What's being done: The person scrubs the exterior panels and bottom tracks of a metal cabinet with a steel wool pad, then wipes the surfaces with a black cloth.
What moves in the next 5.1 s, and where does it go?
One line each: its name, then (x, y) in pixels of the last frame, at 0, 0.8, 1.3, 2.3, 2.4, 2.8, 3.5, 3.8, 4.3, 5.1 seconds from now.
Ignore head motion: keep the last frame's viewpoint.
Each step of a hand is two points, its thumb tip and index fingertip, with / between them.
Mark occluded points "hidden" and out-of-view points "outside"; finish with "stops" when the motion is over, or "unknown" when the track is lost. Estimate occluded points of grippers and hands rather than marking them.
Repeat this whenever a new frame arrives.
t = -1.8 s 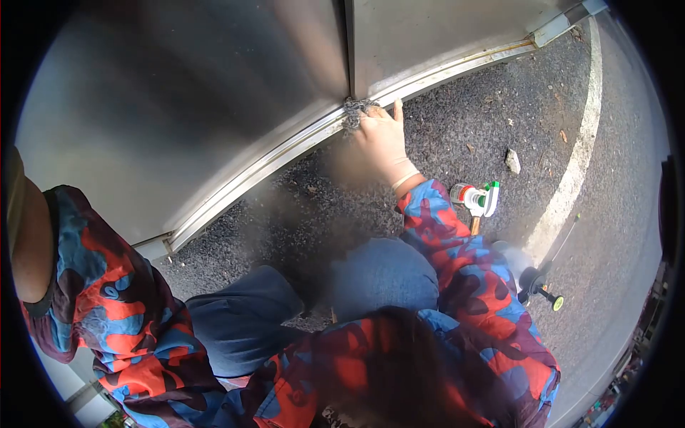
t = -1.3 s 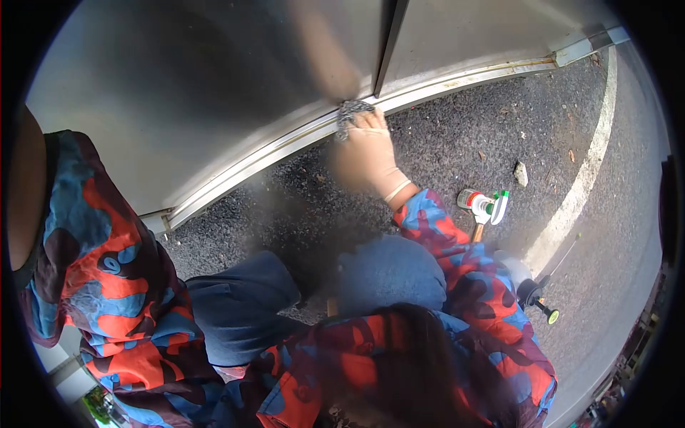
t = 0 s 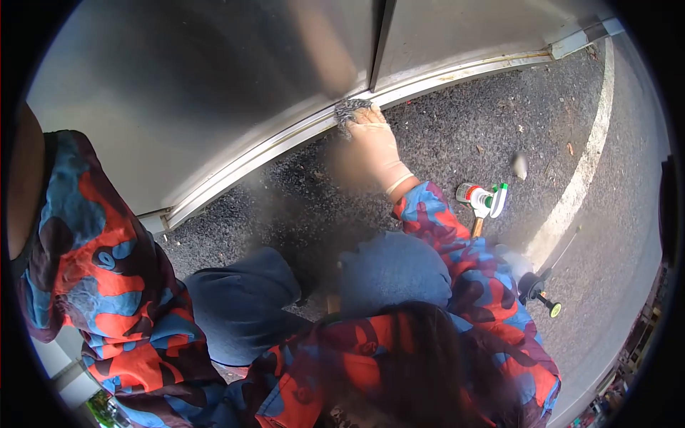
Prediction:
steel wool pad: (349, 112) (476, 72) (431, 85) outside (466, 39) outside (516, 33) outside hidden (559, 18)
right hand: (359, 129)/(354, 120) (463, 84)/(463, 74) (409, 88)/(423, 77) outside (396, 36)/(424, 20) outside (468, 11)/(493, 4) (462, 1)/outside outside (537, 1)/outside

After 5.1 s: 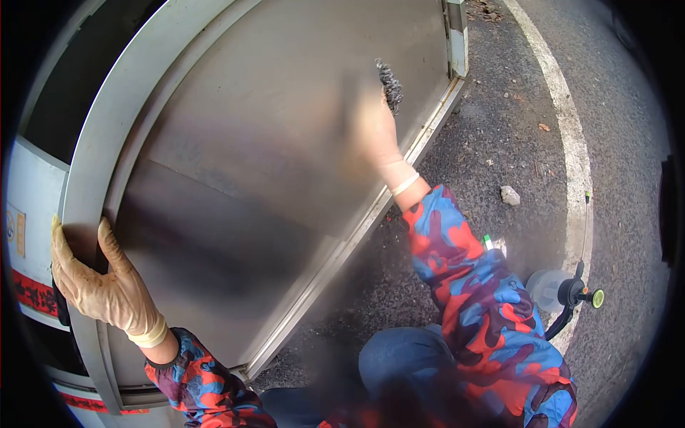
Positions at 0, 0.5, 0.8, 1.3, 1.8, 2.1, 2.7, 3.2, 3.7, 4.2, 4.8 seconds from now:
steel wool pad: (387, 87) (387, 43) (381, 47) (378, 56) (257, 77) (310, 15) (285, 145) (356, 207) (330, 205) (326, 204) (369, 209)
right hand: (361, 100)/(366, 78) (355, 56)/(357, 37) (352, 67)/(352, 48) (344, 75)/(343, 54) (236, 96)/(228, 79) (257, 51)/(261, 31) (249, 202)/(236, 190) (329, 225)/(332, 202) (312, 237)/(303, 221) (307, 237)/(304, 221) (340, 218)/(353, 194)

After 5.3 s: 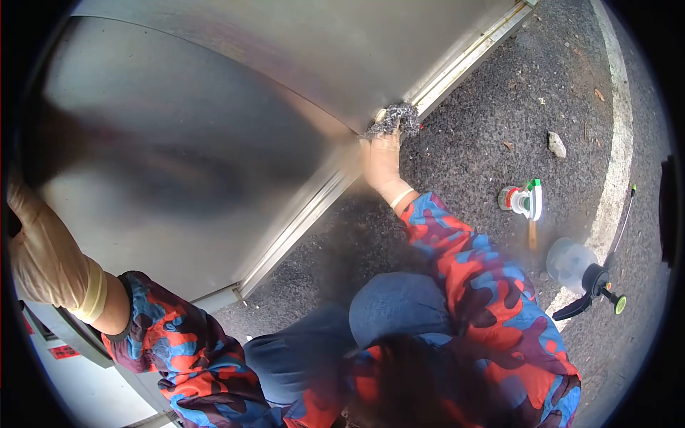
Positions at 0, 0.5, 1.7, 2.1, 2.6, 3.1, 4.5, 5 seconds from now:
steel wool pad: (394, 121) (395, 119) (460, 66) (384, 137) (382, 138) (287, 7) (72, 187) hidden
right hand: (352, 136)/(369, 105) (353, 142)/(376, 109) (442, 60)/(457, 53) (352, 165)/(367, 145) (354, 165)/(367, 143) (244, 88)/(250, 67) (464, 299)/(389, 192) (434, 268)/(400, 236)

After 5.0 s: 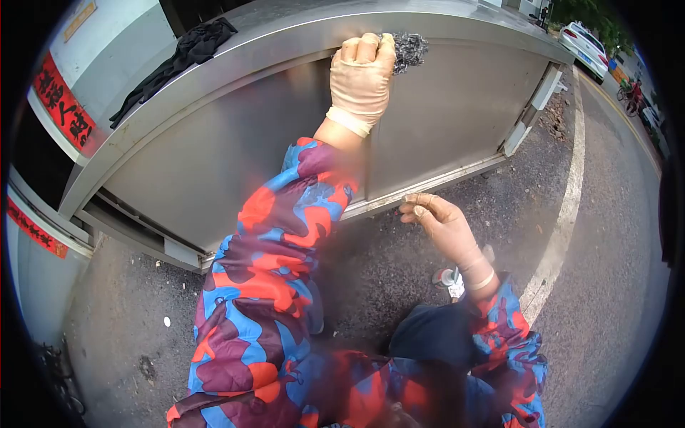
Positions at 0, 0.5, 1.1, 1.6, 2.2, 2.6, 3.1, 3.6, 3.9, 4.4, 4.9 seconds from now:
steel wool pad: (405, 51) (423, 93) (435, 89) (436, 80) (444, 100) (386, 190) (409, 170) (437, 172) (470, 160) (415, 196) (462, 147)
left hand: (377, 65)/(393, 36) (402, 97)/(422, 72) (412, 83)/(439, 68) (414, 72)/(441, 63) (424, 103)/(452, 85) (376, 189)/(393, 182) (391, 168)/(412, 161) (430, 186)/(438, 179) (469, 172)/(476, 166) (405, 199)/(418, 188) (448, 139)/(463, 134)
right hand: (415, 208)/(406, 198) (419, 213)/(410, 202) (427, 224)/(420, 209) (409, 222)/(404, 206) (406, 254)/(402, 234) (456, 310)/(458, 288) (465, 287)/(464, 264) (475, 276)/(475, 256) (477, 277)/(477, 260) (481, 267)/(476, 250) (470, 249)/(461, 233)

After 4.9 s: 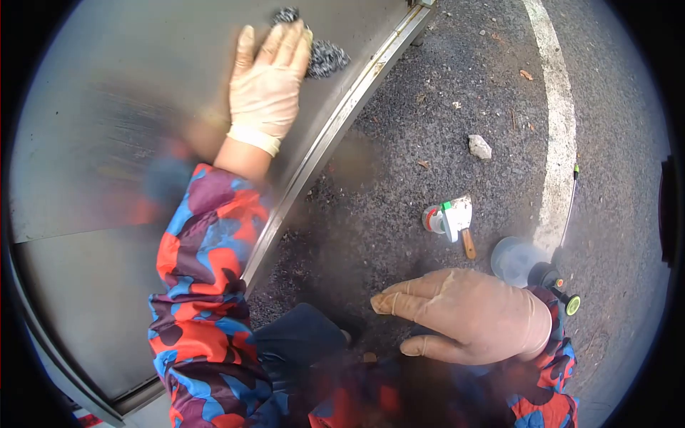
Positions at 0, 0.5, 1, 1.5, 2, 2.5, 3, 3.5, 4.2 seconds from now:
steel wool pad: (319, 53) (338, 108) (339, 84) (358, 36) (372, 28) (379, 44) (369, 69) (369, 83) (380, 70)
left hand: (282, 64)/(305, 32) (324, 122)/(334, 98) (317, 93)/(336, 66) (329, 41)/(352, 13) (344, 28)/(366, 5) (357, 41)/(371, 23) (353, 68)/(360, 47) (357, 85)/(361, 67) (370, 68)/(375, 53)
right hand: (408, 348)/(384, 299) (416, 329)/(391, 285) (415, 330)/(385, 287) (425, 325)/(392, 281) (415, 318)/(386, 273) (425, 303)/(391, 261) (431, 293)/(401, 252) (435, 293)/(401, 253) (441, 276)/(411, 237)

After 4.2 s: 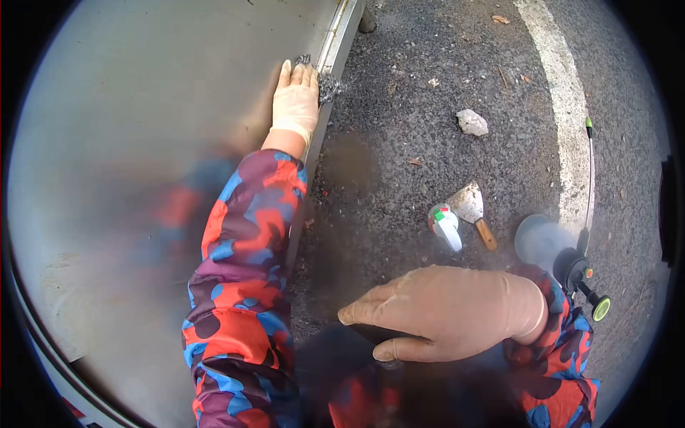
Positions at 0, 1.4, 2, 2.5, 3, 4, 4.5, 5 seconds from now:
steel wool pad: (323, 85) (340, 104) (343, 73) (317, 178) (306, 219) (289, 282) (277, 337) (273, 354)
left hand: (311, 89)/(311, 69) (326, 118)/(324, 88) (338, 83)/(331, 58) (314, 193)/(299, 166) (301, 229)/(287, 207) (290, 291)/(269, 281) (279, 344)/(263, 335) (278, 360)/(263, 356)
right hand: (380, 353)/(350, 311) (394, 324)/(363, 283) (387, 327)/(364, 287) (389, 369)/(362, 330) (386, 387)/(357, 353) (366, 375)/(340, 346) (301, 388)/(289, 373) (310, 399)/(301, 388)

